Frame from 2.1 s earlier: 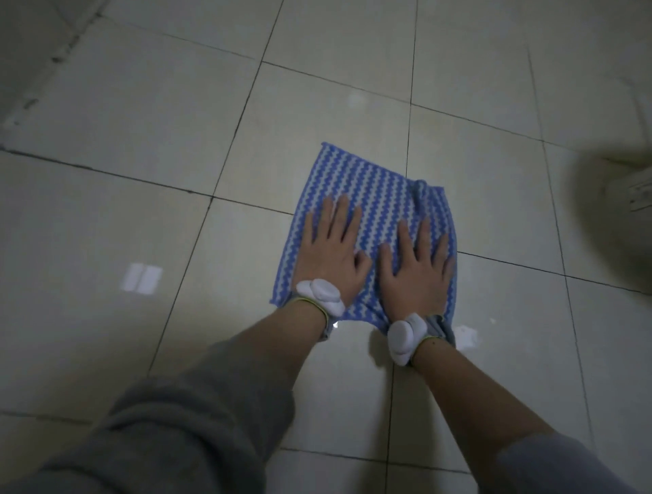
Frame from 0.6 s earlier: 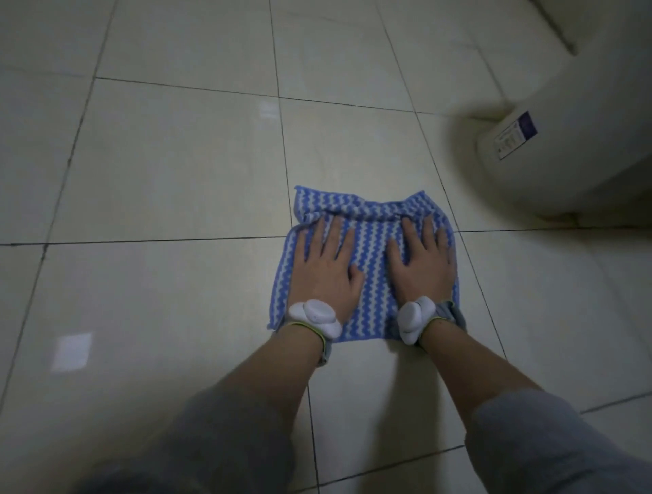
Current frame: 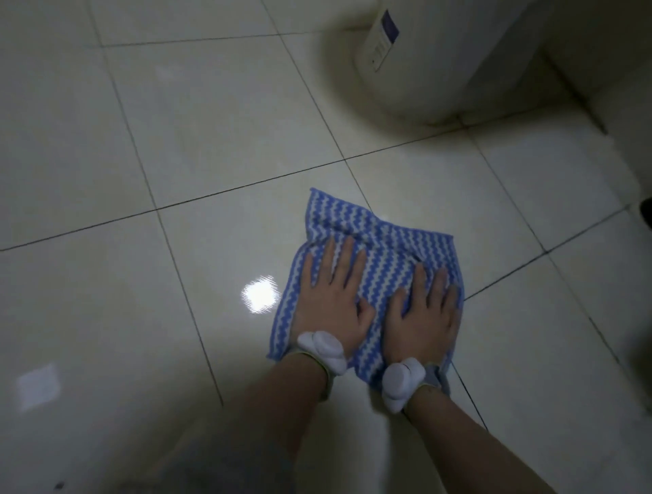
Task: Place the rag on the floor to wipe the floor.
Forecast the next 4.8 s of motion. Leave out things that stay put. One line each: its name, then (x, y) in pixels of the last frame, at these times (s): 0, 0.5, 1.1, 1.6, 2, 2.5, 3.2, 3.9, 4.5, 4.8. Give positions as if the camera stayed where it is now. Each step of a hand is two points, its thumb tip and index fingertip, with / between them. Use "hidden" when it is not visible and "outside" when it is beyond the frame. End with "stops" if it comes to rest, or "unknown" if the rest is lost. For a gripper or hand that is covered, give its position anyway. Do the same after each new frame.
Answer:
blue and white zigzag rag: (372, 290) (378, 277) (376, 272) (408, 192) (432, 180) (471, 263) (525, 252) (534, 252) (546, 350) (567, 345)
left hand: (365, 296)/(357, 253) (371, 255)/(354, 223) (365, 255)/(356, 224) (416, 179)/(407, 145) (438, 161)/(425, 136) (488, 262)/(474, 226) (553, 230)/(532, 194) (546, 254)/(548, 223) (567, 353)/(565, 320) (605, 346)/(609, 318)
right hand: (402, 290)/(425, 266) (395, 271)/(407, 251) (391, 268)/(404, 249) (424, 186)/(431, 169) (459, 169)/(468, 160) (498, 274)/(498, 263) (545, 253)/(553, 241) (540, 265)/(542, 257) (547, 366)/(568, 353) (556, 360)/(590, 350)

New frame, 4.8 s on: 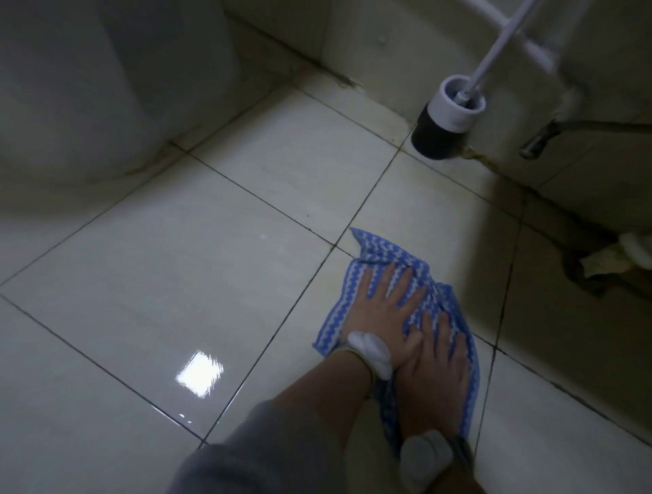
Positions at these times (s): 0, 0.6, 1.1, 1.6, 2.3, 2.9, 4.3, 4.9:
blue and white zigzag rag: (402, 331) (401, 302) (384, 346) (404, 375) (592, 493) outside outside outside
left hand: (423, 322)/(422, 281) (397, 312)/(404, 279) (392, 331)/(396, 294) (404, 378)/(400, 321) outside/(614, 437) outside outside outside
right hand: (403, 350)/(427, 319) (416, 307)/(427, 292) (367, 380)/(392, 351) (426, 388)/(430, 353) outside/(628, 482) outside outside outside

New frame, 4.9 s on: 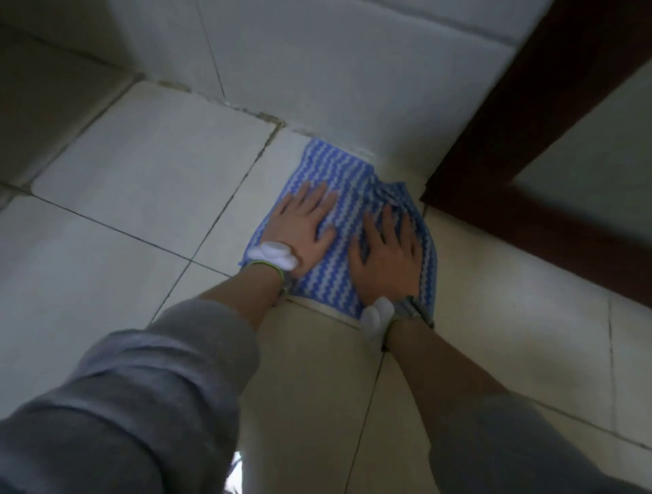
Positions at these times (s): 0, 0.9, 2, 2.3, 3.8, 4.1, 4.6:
blue and white zigzag rag: (346, 234) (306, 358) outside outside (178, 486) (183, 473) outside
left hand: (333, 224)/(332, 190) (271, 372)/(280, 319) outside/(182, 489) outside/(185, 485) (156, 475)/(132, 422) (165, 477)/(136, 413) outside/(189, 449)
right hand: (354, 240)/(369, 213) (321, 382)/(332, 339) outside/(262, 489) outside/(260, 486) outside/(191, 424) (179, 488)/(199, 427) outside/(271, 483)

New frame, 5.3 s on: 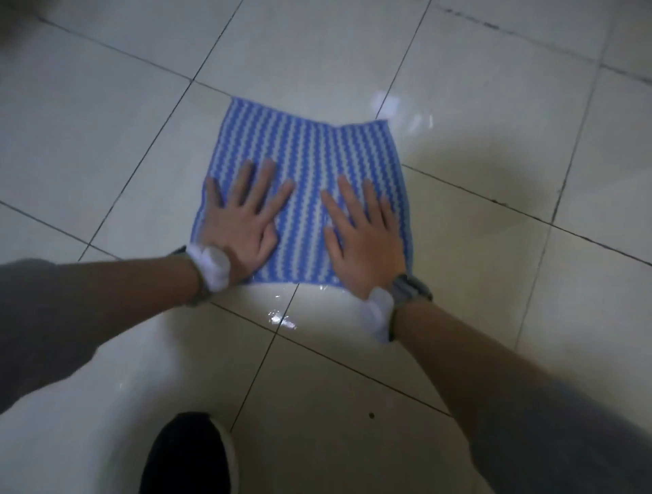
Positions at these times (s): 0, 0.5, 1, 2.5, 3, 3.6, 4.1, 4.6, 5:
blue and white zigzag rag: (304, 199) (322, 285) (410, 150) (524, 313) outside (627, 206) (468, 240) (378, 342) (363, 361)
left hand: (275, 224)/(284, 182) (320, 270)/(316, 252) (428, 122)/(412, 86) (552, 318)/(539, 278) outside (627, 201)/(631, 162) (466, 243)/(466, 200) (374, 356)/(385, 309) (358, 375)/(373, 328)
right hand: (329, 230)/(329, 195) (346, 285)/(353, 285) (430, 130)/(443, 108) (568, 312)/(573, 298) outside (638, 205)/outside (473, 246)/(506, 218) (387, 354)/(406, 314) (371, 372)/(392, 329)

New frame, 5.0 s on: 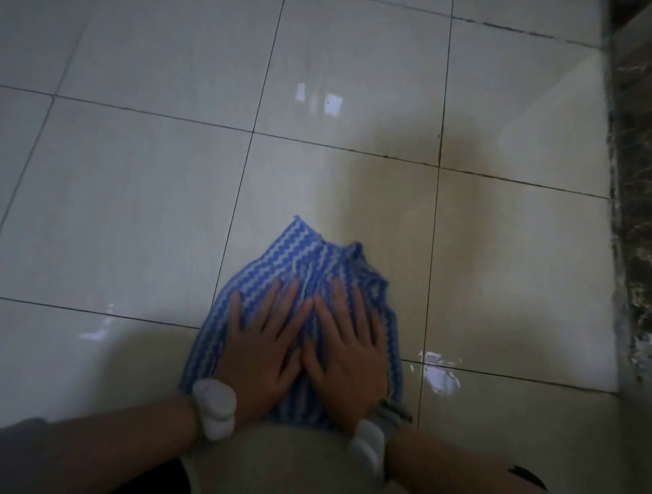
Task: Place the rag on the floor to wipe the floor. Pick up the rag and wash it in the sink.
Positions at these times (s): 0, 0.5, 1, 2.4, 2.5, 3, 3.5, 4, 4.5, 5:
blue and white zigzag rag: (301, 331) (306, 289) (308, 289) (302, 317) (303, 315) (302, 319) (249, 322) (229, 325) (226, 273) outside
left hand: (299, 345)/(305, 298) (302, 300)/(296, 258) (286, 223)/(285, 208) (214, 358)/(229, 344) (214, 345)/(221, 336) (219, 367)/(213, 357) (251, 314)/(258, 274) (192, 332)/(186, 294) (210, 288)/(207, 218) (70, 7)/outside
right hand: (310, 339)/(321, 294) (371, 235)/(390, 210) (395, 187)/(388, 174) (387, 353)/(375, 331) (387, 346)/(378, 331) (374, 291)/(391, 272) (255, 274)/(269, 269) (234, 304)/(241, 261) (223, 263)/(232, 263) (106, 18)/outside

